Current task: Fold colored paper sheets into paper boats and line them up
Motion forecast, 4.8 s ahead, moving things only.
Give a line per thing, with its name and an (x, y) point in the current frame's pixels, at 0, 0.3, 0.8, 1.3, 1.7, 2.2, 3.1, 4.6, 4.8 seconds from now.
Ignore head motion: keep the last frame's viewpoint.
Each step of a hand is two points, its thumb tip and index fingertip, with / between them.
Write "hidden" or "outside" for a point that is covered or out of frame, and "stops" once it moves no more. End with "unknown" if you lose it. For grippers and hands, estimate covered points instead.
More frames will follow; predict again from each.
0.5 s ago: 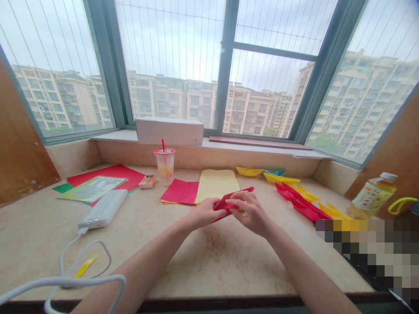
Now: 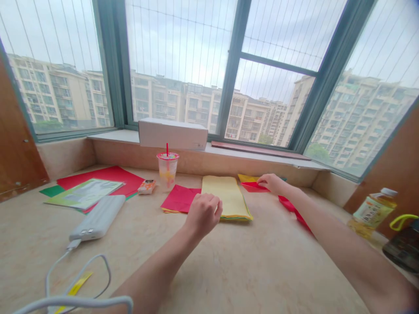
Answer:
red paper boat: (255, 187) (252, 186) (248, 186) (264, 187) stops
creased red paper sheet: (181, 199) (181, 199) (181, 199) (181, 199) (184, 194) (185, 194) (234, 210) (238, 215) (239, 210)
left hand: (220, 202)/(217, 210) (227, 212)/(224, 219) (229, 212)/(224, 221) (222, 211)/(219, 215) (195, 203)/(193, 205) (194, 201)/(187, 204) (230, 209)/(229, 199) (225, 199)/(223, 197) (226, 197)/(225, 194)
right hand: (259, 183)/(257, 185) (252, 181)/(252, 181) (253, 183)/(249, 180) (237, 218)/(233, 213) (243, 217)/(239, 210) (243, 215)/(238, 210) (244, 207)/(241, 201) (255, 202)/(255, 205) (256, 200)/(251, 199)

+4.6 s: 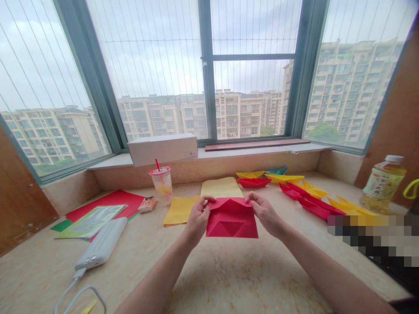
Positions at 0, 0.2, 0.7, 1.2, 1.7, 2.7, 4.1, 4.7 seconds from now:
creased red paper sheet: (232, 217) (232, 212) (230, 204) (229, 188) (228, 186) (227, 216) (235, 220) (234, 239)
left hand: (215, 204)/(214, 202) (216, 202)/(217, 199) (213, 200)/(217, 199) (216, 206)/(223, 208) (219, 203)/(210, 190) (222, 208)/(221, 206) (235, 228)/(229, 219) (233, 214)/(229, 230)
right hand: (246, 201)/(248, 204) (245, 199)/(243, 198) (248, 197)/(246, 200) (250, 199)/(247, 200) (246, 199)/(252, 190) (238, 222)/(229, 217) (244, 202)/(243, 186) (235, 217)/(232, 198)

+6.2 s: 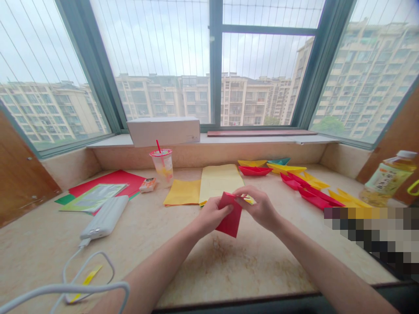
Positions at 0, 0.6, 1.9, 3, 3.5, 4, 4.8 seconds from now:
creased red paper sheet: (230, 214) (231, 210) (233, 201) (232, 201) (228, 206) (228, 204) (230, 212)
left hand: (236, 207)/(236, 210) (233, 196)/(237, 203) (237, 206)/(236, 210) (230, 193)/(236, 196) (227, 192)/(225, 190) (233, 200)/(224, 186) (231, 209)/(237, 205)
right hand: (237, 199)/(233, 196) (237, 200)/(228, 198) (240, 193)/(237, 189) (238, 195)/(235, 188) (233, 207)/(226, 193) (237, 200)/(229, 190) (238, 203)/(230, 205)

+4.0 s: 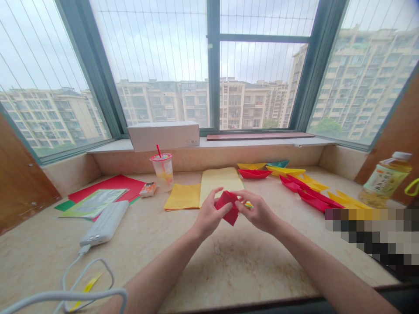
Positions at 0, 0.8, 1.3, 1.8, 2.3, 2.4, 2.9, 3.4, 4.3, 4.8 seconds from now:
creased red paper sheet: (228, 207) (231, 215) (237, 221) (230, 210) (230, 208) (229, 209) (230, 203) (227, 204) (231, 195) (231, 209)
left hand: (234, 203)/(224, 189) (232, 212)/(237, 208) (237, 216)/(242, 215) (229, 197)/(234, 201) (225, 193)/(234, 199) (228, 195)/(236, 201) (220, 190)/(228, 192) (225, 192)/(230, 195) (228, 197)/(229, 199) (237, 208)/(239, 216)
right hand: (238, 202)/(229, 193) (238, 206)/(230, 208) (236, 205)/(236, 205) (235, 206)/(226, 200) (238, 208)/(225, 198) (239, 208)/(225, 198) (242, 205)/(230, 192) (241, 204)/(228, 200) (242, 195)/(240, 191) (236, 207)/(231, 202)

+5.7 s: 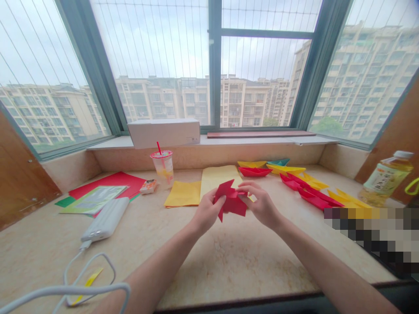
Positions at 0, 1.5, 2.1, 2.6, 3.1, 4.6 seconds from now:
creased red paper sheet: (230, 199) (223, 195) (227, 198) (226, 193) (228, 190) (226, 196)
left hand: (229, 196)/(232, 189) (225, 192)/(225, 193) (230, 195)/(231, 195) (223, 188)/(226, 189) (226, 188)/(225, 191) (237, 198)/(234, 199)
right hand: (241, 195)/(236, 192) (232, 205)/(228, 195) (232, 207)/(227, 200) (240, 196)/(236, 190) (241, 192)/(239, 191) (234, 199)/(231, 184)

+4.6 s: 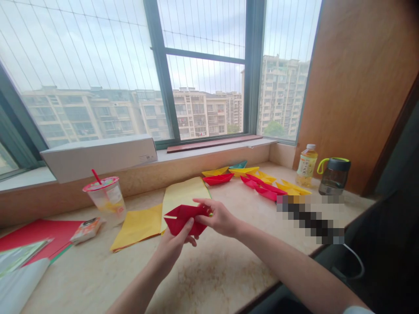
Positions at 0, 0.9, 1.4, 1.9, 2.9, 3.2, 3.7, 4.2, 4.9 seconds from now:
creased red paper sheet: (187, 219) (188, 211) (186, 212) (192, 216) (191, 224) (193, 225) (194, 227) (192, 229) (193, 224)
left hand: (196, 218)/(195, 219) (186, 212)/(191, 207) (189, 214)/(186, 209) (193, 219)/(191, 225) (187, 226)/(191, 226) (191, 228)/(193, 223) (193, 230)/(195, 227) (192, 227)/(197, 229) (189, 224)/(193, 224)
right hand: (196, 219)/(192, 203) (197, 218)/(188, 214) (200, 215)/(191, 210) (204, 204)/(203, 193) (201, 224)/(197, 223) (203, 222)/(202, 225) (200, 224)/(199, 227) (199, 225)/(191, 226) (199, 222)/(198, 223)

